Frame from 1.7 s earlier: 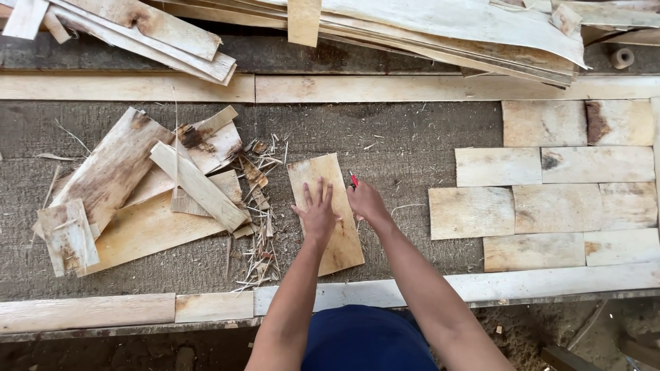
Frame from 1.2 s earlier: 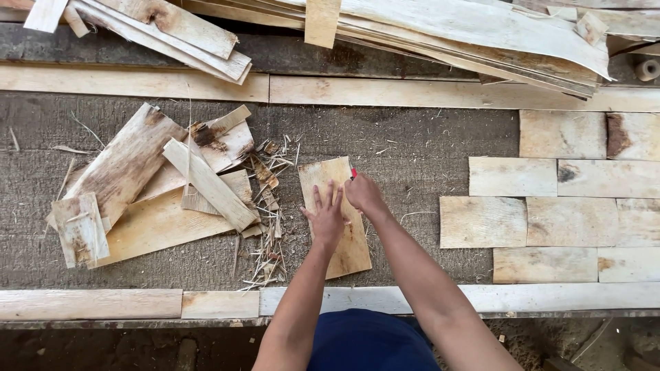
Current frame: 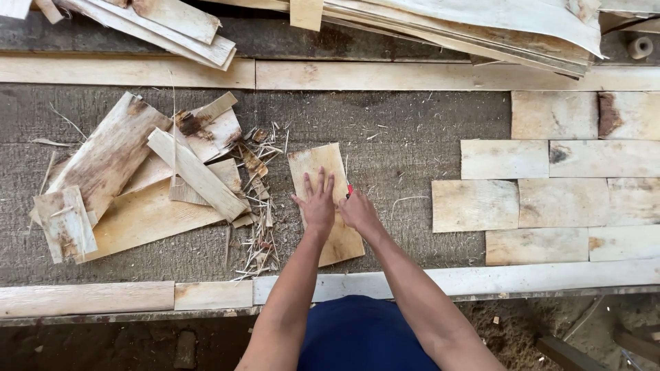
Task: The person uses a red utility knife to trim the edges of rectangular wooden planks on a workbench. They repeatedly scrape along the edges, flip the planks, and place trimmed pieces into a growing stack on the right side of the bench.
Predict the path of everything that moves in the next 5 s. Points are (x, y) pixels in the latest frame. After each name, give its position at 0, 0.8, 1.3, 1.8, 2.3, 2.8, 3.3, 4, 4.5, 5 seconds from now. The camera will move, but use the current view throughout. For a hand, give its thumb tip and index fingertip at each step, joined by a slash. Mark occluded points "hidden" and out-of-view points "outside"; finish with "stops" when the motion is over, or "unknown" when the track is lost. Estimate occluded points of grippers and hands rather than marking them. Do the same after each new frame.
rectangular wooden veneer plank: (326, 205) (325, 204) (328, 205) (317, 184) stops
red utility knife: (351, 192) (359, 216) (370, 214) (368, 186) (343, 161) (338, 161) (342, 182) (350, 202) (355, 219) (360, 237)
left hand: (335, 210)/(332, 177) (340, 209)/(333, 175) (338, 217)/(332, 196) (336, 204)/(329, 183) stops
right hand: (339, 206)/(348, 206) (350, 228)/(358, 229) (355, 232)/(367, 231) (357, 188)/(361, 197) (337, 172)/(344, 169) (330, 175)/(340, 171) (330, 200)/(340, 198) (341, 215)/(350, 212) (345, 234)/(353, 231) (352, 248)/(361, 245)

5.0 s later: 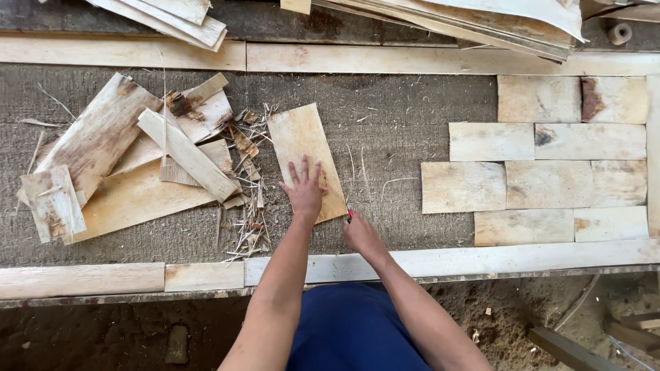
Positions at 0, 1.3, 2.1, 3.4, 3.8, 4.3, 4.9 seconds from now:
rectangular wooden veneer plank: (307, 165) (307, 165) (308, 165) (312, 149) (308, 171) (314, 177) (315, 175)
red utility knife: (351, 215) (374, 201) (373, 200) (373, 183) (363, 198) (370, 194) (354, 154)
left hand: (327, 192)/(320, 164) (354, 205)/(348, 191) (346, 190)/(346, 188) (285, 141)/(280, 137) (294, 168)/(282, 162) (312, 178)/(305, 154) (327, 194)/(324, 163)
right hand: (342, 225)/(352, 224) (364, 211)/(368, 214) (356, 206)/(361, 212) (350, 188)/(352, 182) (344, 205)/(347, 196) (355, 197)/(356, 194) (338, 158)/(347, 166)

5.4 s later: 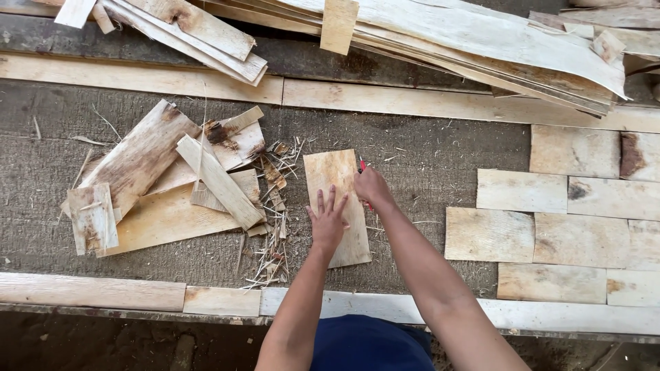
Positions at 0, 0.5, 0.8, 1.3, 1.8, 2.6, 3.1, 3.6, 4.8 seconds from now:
red utility knife: (363, 168) (359, 165) (360, 169) (361, 185) (364, 203) (365, 175) (361, 182) (363, 200) (382, 255)
left hand: (348, 227)/(348, 196) (348, 226)/(348, 195) (348, 226)/(349, 196) (348, 226)/(348, 196) (348, 227)/(348, 198) (348, 227)/(349, 197) (348, 226)/(348, 195) (348, 227)/(348, 197) (345, 243)/(332, 219)
right hand: (352, 179)/(360, 185) (349, 176)/(356, 181) (350, 183)/(356, 188) (354, 195)/(359, 200) (357, 213)/(361, 220) (356, 182)/(361, 195) (352, 190)/(356, 200) (355, 208)/(359, 218) (368, 260)/(375, 265)

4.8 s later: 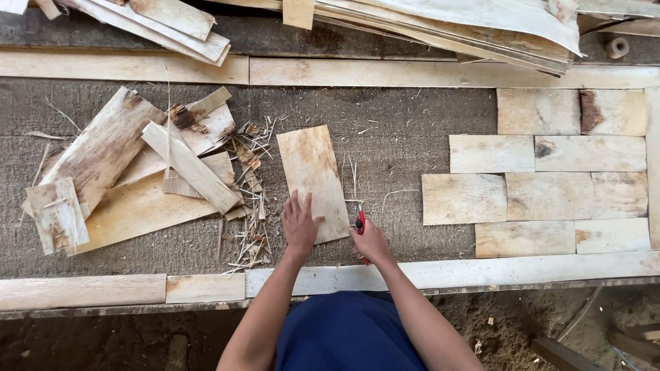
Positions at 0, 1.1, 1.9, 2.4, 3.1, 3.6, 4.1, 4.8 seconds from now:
rectangular wooden veneer plank: (313, 185) (309, 164) (311, 163) (310, 163) (311, 163) (310, 164) (307, 166) (269, 150)
red utility knife: (361, 224) (354, 204) (345, 173) (341, 185) (344, 209) (350, 233) (396, 220) (321, 236)
left hand: (325, 217)/(310, 195) (304, 200)/(298, 186) (330, 209)/(321, 182) (329, 210)/(320, 182) (326, 210)/(320, 183) (326, 209)/(303, 181) (314, 213)/(281, 186) (266, 198)/(253, 185)
right hand: (348, 230)/(355, 234) (339, 208)/(344, 211) (335, 188)/(344, 189) (333, 201)/(340, 202) (334, 223)/(341, 223) (343, 242)/(346, 250) (385, 223)/(387, 226) (322, 246)/(324, 242)

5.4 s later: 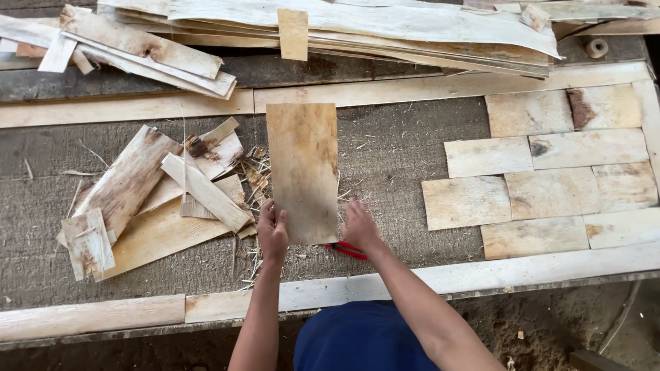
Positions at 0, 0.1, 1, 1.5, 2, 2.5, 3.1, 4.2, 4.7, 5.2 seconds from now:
rectangular wooden veneer plank: (304, 172) (311, 176) (407, 213) (420, 206) (437, 182) (448, 142) (447, 119) (441, 121) stops
left hand: (285, 214)/(278, 201) (288, 216)/(282, 202) (354, 212)/(353, 191) (425, 219)/(433, 212) (402, 197)/(370, 185) (426, 170)/(396, 147) (430, 144)/(396, 124) (404, 147)/(391, 135) stops
right hand: (341, 225)/(342, 207) (336, 226)/(335, 216) (462, 203)/(458, 202) (476, 193)/(472, 192) (496, 175)/(491, 174) (496, 149)/(499, 137) (494, 125)/(492, 117) (493, 139)/(492, 132) stops

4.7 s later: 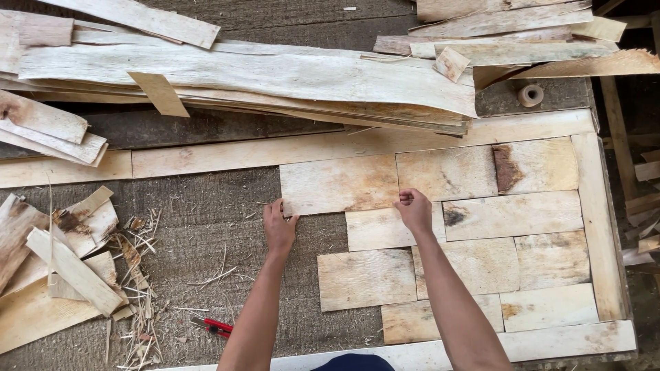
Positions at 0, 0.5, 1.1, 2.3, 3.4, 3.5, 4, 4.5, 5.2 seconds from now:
rectangular wooden veneer plank: (340, 185) (340, 185) (340, 186) (298, 263) (161, 336) (164, 340) (162, 322) (229, 321) (288, 322)
red utility knife: (216, 328) (216, 328) (216, 328) (216, 328) (228, 332) (229, 328) (237, 306) (277, 309) (330, 327)
left hand: (297, 217)/(282, 201) (296, 216)/(281, 201) (297, 216)/(282, 201) (268, 273)/(261, 251) (125, 340)/(134, 328) (134, 330)/(138, 327) (124, 310)/(142, 317) (189, 299)/(196, 295) (228, 272)/(221, 270)
right hand: (396, 205)/(399, 195) (394, 204)/(400, 194) (397, 203)/(399, 193) (348, 221)/(349, 209) (209, 353)/(215, 342) (217, 348)/(220, 337) (214, 332)/(228, 320) (235, 323)/(252, 322) (294, 337)/(307, 337)

